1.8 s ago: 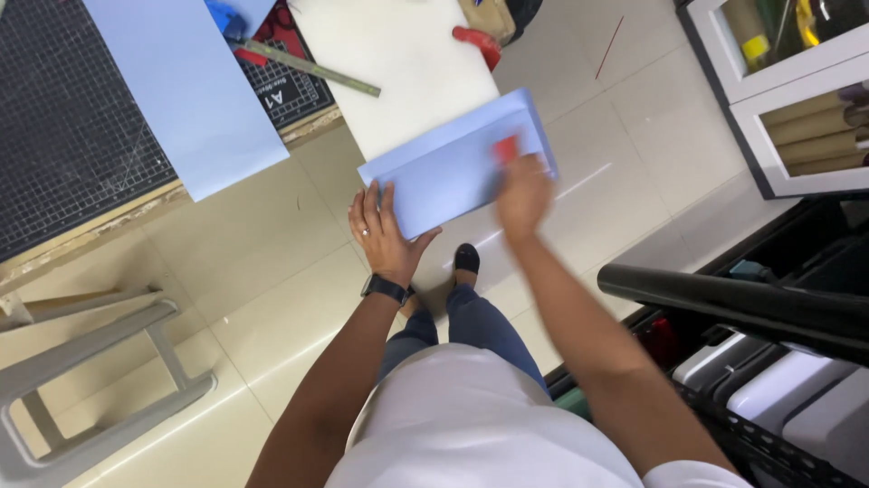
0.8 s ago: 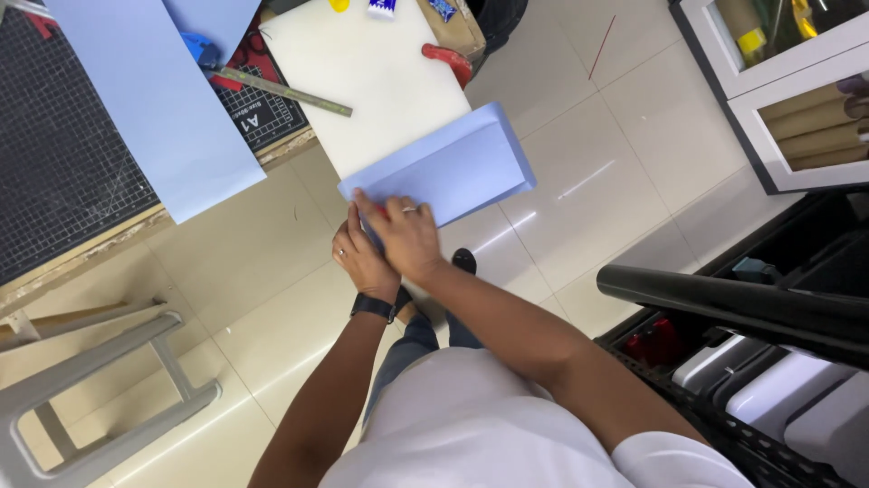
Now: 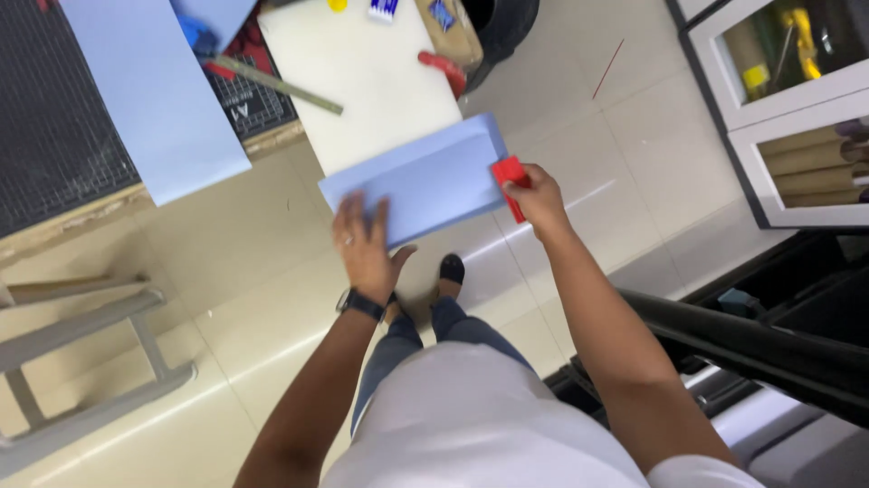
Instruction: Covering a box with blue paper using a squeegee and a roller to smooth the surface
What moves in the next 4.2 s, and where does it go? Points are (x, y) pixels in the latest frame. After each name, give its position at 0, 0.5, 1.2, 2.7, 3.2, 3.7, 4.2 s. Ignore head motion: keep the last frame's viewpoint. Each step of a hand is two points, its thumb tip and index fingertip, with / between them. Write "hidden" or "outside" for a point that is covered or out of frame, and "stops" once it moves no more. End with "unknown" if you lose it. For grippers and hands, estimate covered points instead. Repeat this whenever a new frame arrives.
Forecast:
red squeegee: (511, 182) (495, 193) (440, 119) (401, 90) stops
blue wrapping paper strip: (415, 184) (404, 183) (404, 184) (403, 191) (413, 196) (423, 201) (436, 197)
left hand: (413, 249)/(386, 199) (448, 223)/(441, 192) (446, 221)/(435, 192) (427, 229)/(399, 196) (383, 230)/(349, 211) (381, 233)/(343, 211) (349, 236)/(338, 218)
right hand: (500, 184)/(510, 164) (507, 197)/(490, 175) (466, 111)/(427, 91) (402, 91)/(387, 61) (482, 133)/(468, 152) (487, 146)/(483, 158) (492, 165)/(519, 141)

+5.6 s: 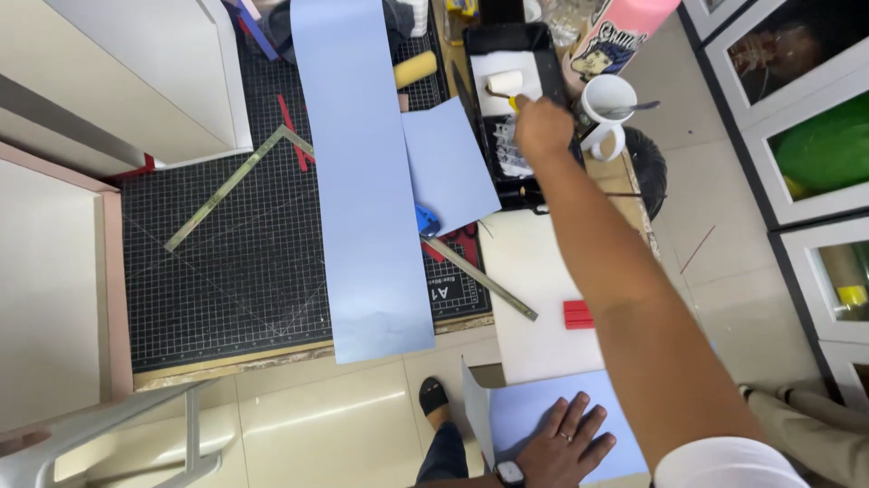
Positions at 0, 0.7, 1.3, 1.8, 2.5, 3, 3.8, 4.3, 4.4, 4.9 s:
glue roller with yellow handle: (513, 98) (528, 131) (526, 130) (743, 348) outside (738, 473) (709, 449) (646, 487) outside (583, 484)
grey cardboard box: hidden hidden hidden hidden (575, 416) (591, 389) (585, 380) (605, 405) (609, 411) (608, 412)
blue wrapping paper strip: (543, 420) (564, 413) (565, 424) (601, 408) (325, 454) (435, 412) (455, 392) (466, 420) (468, 424) (463, 415)
left hand: (595, 457)/(613, 437) (571, 474)/(609, 436) (574, 486)/(612, 440) (586, 456)/(609, 419) outside/(476, 442) (543, 441)/(511, 440) (535, 433)/(498, 417) (548, 451)/(512, 425) (548, 459)/(511, 428) (540, 460)/(520, 436)
right hand: (529, 120)/(521, 109) (558, 139)/(549, 142) (546, 137)/(546, 129) (752, 375)/(763, 341) outside outside/(742, 467) (706, 461)/(710, 438) outside/(647, 476) outside/(637, 479) outside/(587, 470)

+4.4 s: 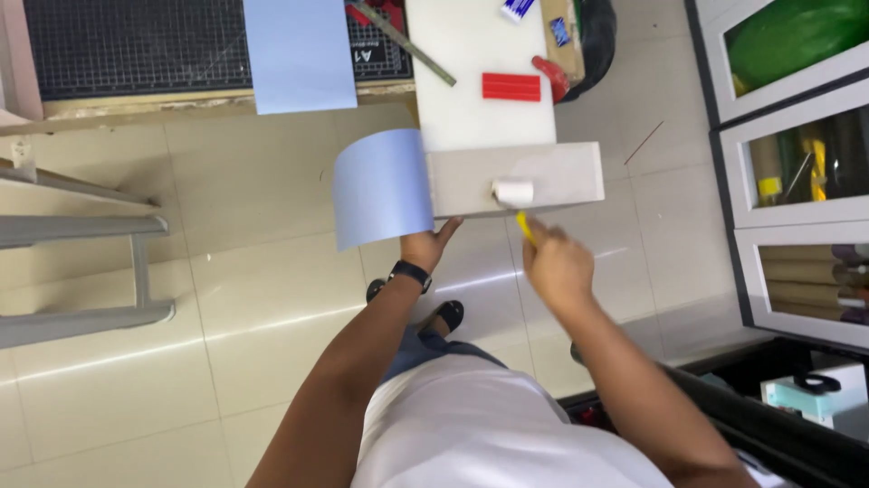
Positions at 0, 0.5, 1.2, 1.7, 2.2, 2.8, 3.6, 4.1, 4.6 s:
glue roller with yellow handle: (520, 217) (476, 203) (448, 224) (442, 183) (448, 225) (489, 212) (478, 206) (485, 207) (515, 205)
left hand: (455, 218)/(426, 199) (449, 222)/(437, 215) (442, 236)/(430, 222) (441, 239)/(431, 220) (442, 242)/(431, 221) (448, 234)/(430, 219) (465, 215)/(431, 196) (467, 221)/(434, 197) (458, 223)/(427, 203)
right hand: (526, 243)/(528, 224) (479, 229)/(483, 210) (459, 248)/(459, 234) (452, 211)/(456, 194) (458, 247)/(460, 236) (520, 222)/(510, 217) (510, 212)/(493, 207) (514, 213)/(498, 211) (543, 210)/(530, 208)

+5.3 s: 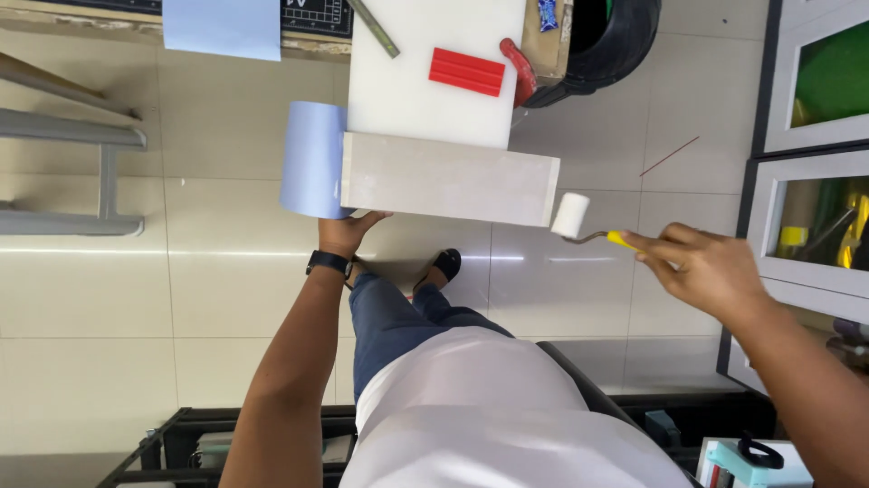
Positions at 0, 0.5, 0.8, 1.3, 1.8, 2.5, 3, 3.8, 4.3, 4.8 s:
glue roller with yellow handle: (610, 236) (415, 192) (502, 190) (390, 167) (438, 168) (413, 161) (456, 162) (543, 170) (600, 181) (642, 199)
grey cardboard box: (449, 180) (455, 166) (453, 176) (449, 163) (454, 183) stops
right hand: (645, 251)/(627, 234) (445, 208)/(427, 198) (537, 202)/(518, 196) (421, 184)/(403, 173) (472, 181)/(453, 171) (447, 178)/(428, 165) (492, 176)/(471, 165) (580, 185)/(557, 162) (637, 198)/(615, 171) (677, 215)/(659, 193)

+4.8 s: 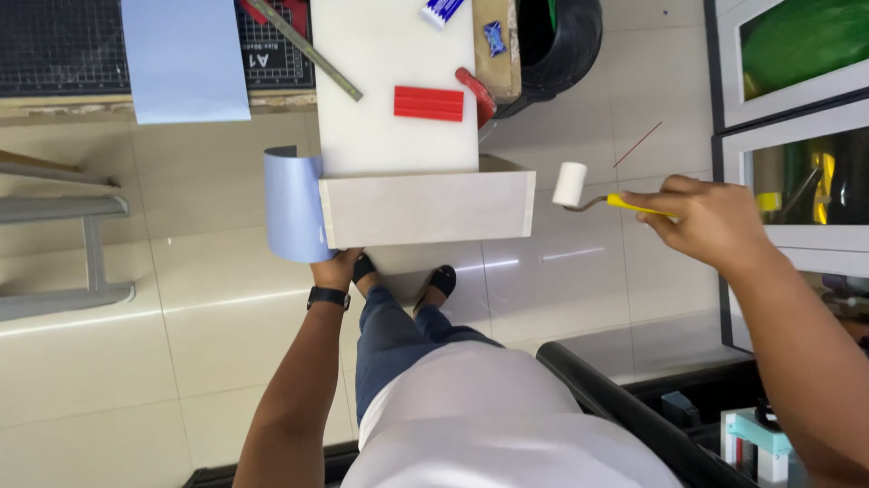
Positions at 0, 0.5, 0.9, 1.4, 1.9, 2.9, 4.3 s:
glue roller with yellow handle: (610, 199) (581, 214) (587, 224) (589, 213) (436, 195) (599, 206) (414, 247)
right hand: (645, 210)/(625, 192) (608, 225)/(602, 226) (618, 236)/(600, 234) (628, 219)/(602, 206) (464, 203)/(447, 196) (636, 213)/(618, 194) (446, 254)/(431, 253)

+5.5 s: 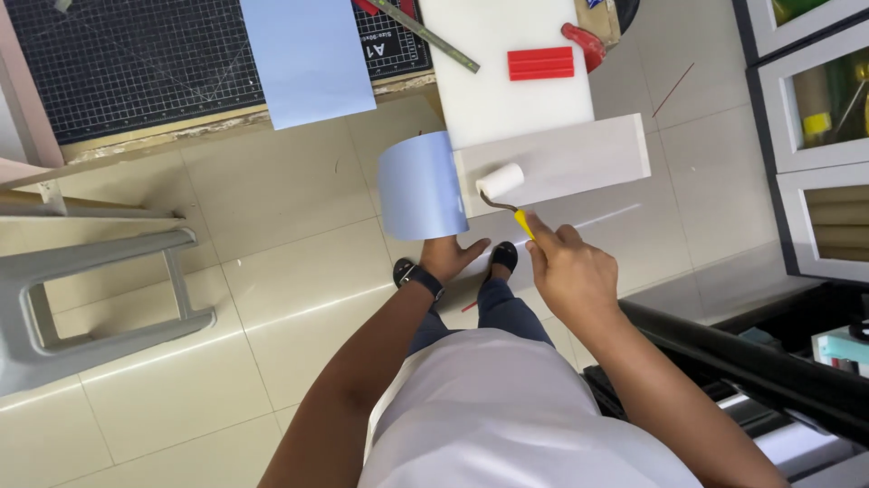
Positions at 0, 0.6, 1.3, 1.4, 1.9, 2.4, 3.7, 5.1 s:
glue roller with yellow handle: (519, 213) (479, 179) (485, 189) (479, 173) (533, 140) outside outside hidden
grey cardboard box: (553, 164) (550, 165) (550, 165) (549, 163) (534, 171) (534, 163) hidden hidden
blue wrapping paper strip: (421, 187) (416, 190) (413, 191) (412, 191) (413, 194) (393, 200) (642, 130) (599, 145)
left hand: (485, 240)/(466, 218) (483, 240)/(464, 228) (483, 235)/(461, 235) (482, 233)/(460, 238) (481, 249)/(457, 240) (419, 241)/(406, 221) (708, 183)/(715, 123) (459, 190)/(456, 182)
right hand: (533, 245)/(529, 219) (485, 209)/(490, 182) (493, 217)/(499, 194) (486, 203)/(492, 178) (549, 176)/(549, 149) outside (795, 113)/(788, 105) (713, 137)/(718, 133)

